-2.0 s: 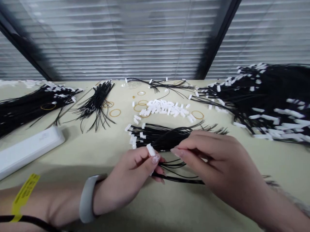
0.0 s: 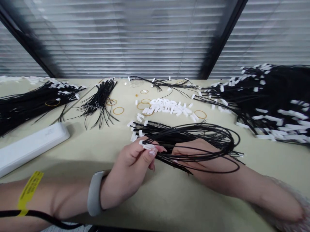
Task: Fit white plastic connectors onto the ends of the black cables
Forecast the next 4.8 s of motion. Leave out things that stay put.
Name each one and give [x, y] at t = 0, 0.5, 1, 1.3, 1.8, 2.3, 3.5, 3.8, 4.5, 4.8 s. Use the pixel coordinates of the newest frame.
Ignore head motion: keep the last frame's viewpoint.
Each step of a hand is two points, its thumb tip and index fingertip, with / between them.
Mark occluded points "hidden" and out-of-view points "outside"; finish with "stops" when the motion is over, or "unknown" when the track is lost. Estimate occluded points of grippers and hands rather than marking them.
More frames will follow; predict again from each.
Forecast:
black cable bundle with white connectors: [194, 150] [181, 141] [178, 160] [176, 161] [176, 167] [175, 170] [180, 143] [181, 147] [172, 166] [172, 167]
left hand: [154, 147]/[160, 156] [152, 140]/[157, 148] [162, 150]/[165, 159] [164, 152]/[165, 164] [164, 154]/[166, 166] [166, 156]/[167, 168] [153, 142]/[158, 149] [156, 144]/[160, 152] [161, 154]/[163, 166] [162, 155]/[161, 171]

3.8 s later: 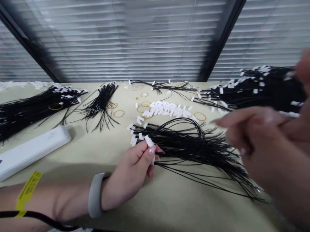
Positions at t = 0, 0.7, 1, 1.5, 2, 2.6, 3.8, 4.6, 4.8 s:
black cable bundle with white connectors: [179, 150] [171, 169] [171, 170] [173, 173] [171, 176] [172, 176] [177, 148] [175, 144] [175, 145]
left hand: [155, 146]/[159, 154] [160, 157]/[163, 168] [161, 158]/[160, 173] [162, 162]/[162, 178] [164, 162]/[161, 180] [163, 165]/[162, 183] [150, 141]/[154, 149] [148, 138]/[152, 145] [149, 138]/[153, 145]
right hand: [234, 124]/[258, 79] [181, 154]/[179, 166] [181, 155]/[179, 167] [184, 159]/[187, 173] [183, 167]/[187, 182] [189, 169]/[191, 184] [195, 155]/[197, 162] [195, 161]/[200, 172] [188, 190]/[203, 207]

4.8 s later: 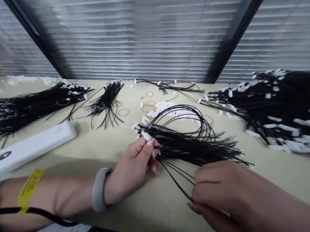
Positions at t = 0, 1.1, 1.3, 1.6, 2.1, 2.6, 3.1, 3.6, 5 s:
black cable bundle with white connectors: [182, 148] [180, 143] [184, 143] [185, 153] [178, 166] [181, 170] [181, 174] [179, 174] [187, 156]
left hand: [154, 139]/[157, 147] [155, 138]/[157, 146] [155, 138]/[157, 147] [158, 144]/[162, 153] [163, 149]/[164, 161] [167, 152]/[166, 165] [167, 154]/[167, 168] [166, 153]/[165, 166] [160, 146]/[163, 155]
right hand: [194, 196]/[209, 216] [204, 144]/[195, 133] unknown

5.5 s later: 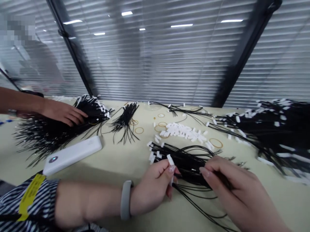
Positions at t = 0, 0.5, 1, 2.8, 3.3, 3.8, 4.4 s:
black cable bundle with white connectors: [190, 177] [188, 182] [190, 188] [192, 168] [190, 164] [190, 165] [188, 179]
left hand: [176, 165]/[177, 176] [176, 167]/[178, 177] [177, 170]/[179, 181] [170, 160]/[173, 167] [167, 158]/[171, 167] [168, 158]/[172, 166] [177, 166]/[177, 175]
right hand: [205, 170]/[207, 179] [201, 174]/[197, 178] [199, 176]/[197, 187] [197, 195]/[208, 213] unknown

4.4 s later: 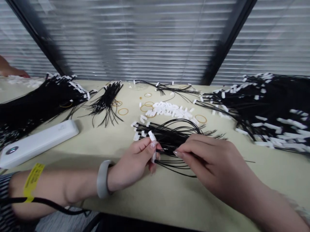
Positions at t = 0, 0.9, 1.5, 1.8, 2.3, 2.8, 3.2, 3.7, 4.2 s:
black cable bundle with white connectors: [170, 153] [175, 168] [172, 140] [171, 138] [172, 136] [172, 155] [174, 163] [174, 166] [171, 168]
left hand: [160, 142]/[160, 151] [165, 151]/[164, 164] [154, 138]/[156, 146] [150, 134]/[153, 143] [151, 136]/[155, 144] [159, 144]/[161, 153] [163, 150]/[163, 161] [163, 153]/[160, 166] [163, 153]/[162, 166]
right hand: [184, 151]/[178, 159] [182, 151]/[179, 162] [176, 163]/[188, 166] [188, 149]/[192, 154] outside [181, 146]/[182, 153] [175, 149]/[177, 157] [174, 150]/[179, 161] [175, 155]/[174, 163]

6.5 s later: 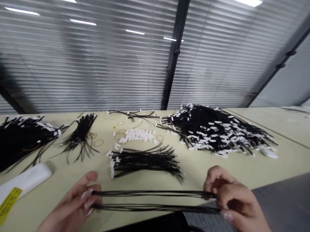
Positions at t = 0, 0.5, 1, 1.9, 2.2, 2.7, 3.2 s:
black cable bundle with one white connector: hidden hidden hidden [138, 154] [142, 153] [133, 152] [134, 175]
left hand: [90, 195]/[95, 177] [80, 197]/[99, 173] [112, 168]/[113, 167] [123, 149]/[127, 143] [119, 151]/[120, 151] [105, 147]/[105, 144] [113, 163]/[114, 159]

